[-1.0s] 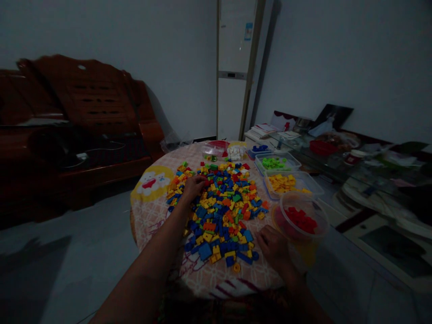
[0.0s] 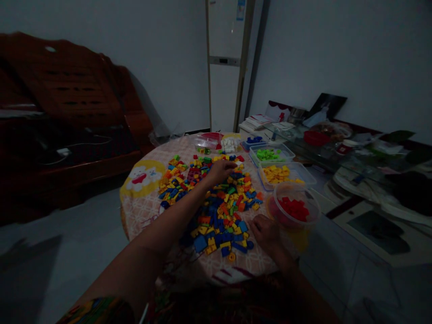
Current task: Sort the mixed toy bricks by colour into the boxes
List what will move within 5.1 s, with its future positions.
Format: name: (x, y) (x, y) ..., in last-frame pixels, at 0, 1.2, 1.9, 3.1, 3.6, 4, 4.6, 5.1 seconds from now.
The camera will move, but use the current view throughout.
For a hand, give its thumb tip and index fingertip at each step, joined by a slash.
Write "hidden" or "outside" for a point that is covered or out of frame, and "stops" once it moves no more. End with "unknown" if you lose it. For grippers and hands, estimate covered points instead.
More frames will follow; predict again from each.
round clear tub of red bricks: (294, 207) (292, 206) (283, 204) (284, 205) stops
left hand: (232, 171)/(236, 168) (207, 174)/(211, 172) (207, 174)/(211, 172) (206, 174)/(210, 172) (206, 174)/(210, 172) (205, 175)/(210, 173) (227, 171)/(233, 170) (222, 170)/(227, 169)
right hand: (251, 220)/(254, 231) (308, 191)/(306, 190) (299, 191)/(290, 195) (297, 188)/(296, 197) (252, 186)/(246, 178) (215, 194)/(214, 188) (222, 193)/(220, 191) (224, 193)/(220, 191)

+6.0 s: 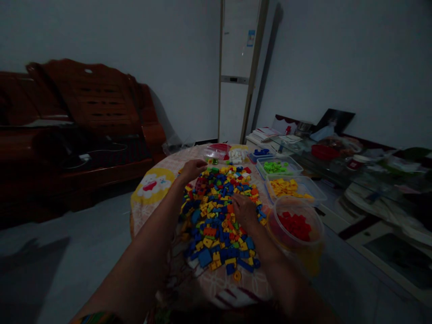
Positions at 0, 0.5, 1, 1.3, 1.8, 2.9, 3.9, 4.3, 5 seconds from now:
left hand: (205, 168)/(207, 166) (172, 185)/(174, 183) stops
right hand: (233, 200)/(229, 199) (230, 185)/(234, 183) (236, 192)/(233, 185) (236, 190)/(231, 183) (261, 192)/(253, 190) (232, 180)/(229, 178) (265, 194)/(260, 192) (213, 195)/(208, 190) (226, 190)/(224, 191)

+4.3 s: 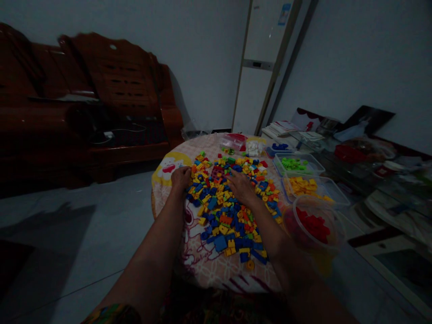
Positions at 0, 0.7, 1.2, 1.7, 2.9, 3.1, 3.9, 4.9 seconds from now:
right hand: (230, 185)/(225, 179) (242, 181)/(240, 182) (247, 179)/(242, 177) (301, 193)/(295, 189) (244, 182)/(239, 181) (236, 186)/(234, 187) (284, 191)/(282, 192) (239, 178)/(237, 179)

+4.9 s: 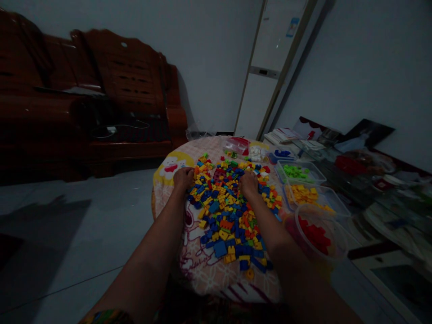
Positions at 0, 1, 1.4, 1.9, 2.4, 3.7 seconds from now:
right hand: (241, 182)/(239, 183) (299, 204)/(292, 203) (298, 204)/(294, 201) (215, 192)/(210, 189) (244, 194)/(239, 192) (223, 187)/(221, 189)

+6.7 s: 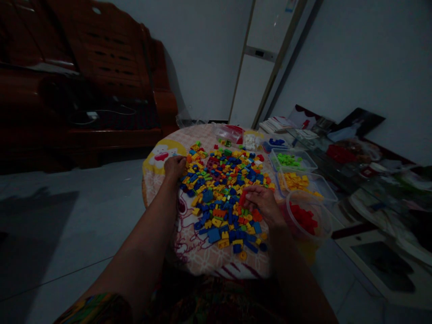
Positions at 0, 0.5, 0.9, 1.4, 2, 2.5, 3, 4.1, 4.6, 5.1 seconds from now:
right hand: (245, 196)/(245, 192) (245, 200)/(245, 196) (255, 196)/(257, 192) (249, 192)/(250, 189) (226, 163)/(223, 164) (222, 168)/(221, 169) (227, 164)/(223, 164) (243, 177)/(240, 183) (211, 164)/(207, 166) (206, 169)/(201, 168)

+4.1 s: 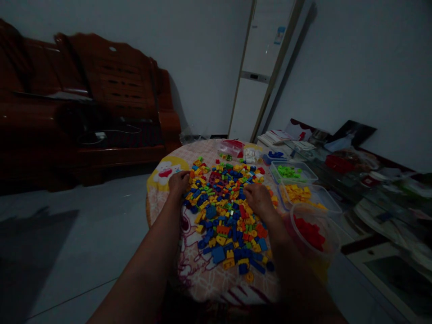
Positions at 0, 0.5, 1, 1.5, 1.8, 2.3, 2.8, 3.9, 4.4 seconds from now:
right hand: (246, 191)/(244, 197) (214, 179)/(210, 181) (209, 183)/(204, 182) (222, 186)/(220, 188) (249, 195)/(246, 191) (298, 207)/(296, 208) (244, 181)/(247, 174) (237, 185)/(235, 189) (253, 178)/(253, 178)

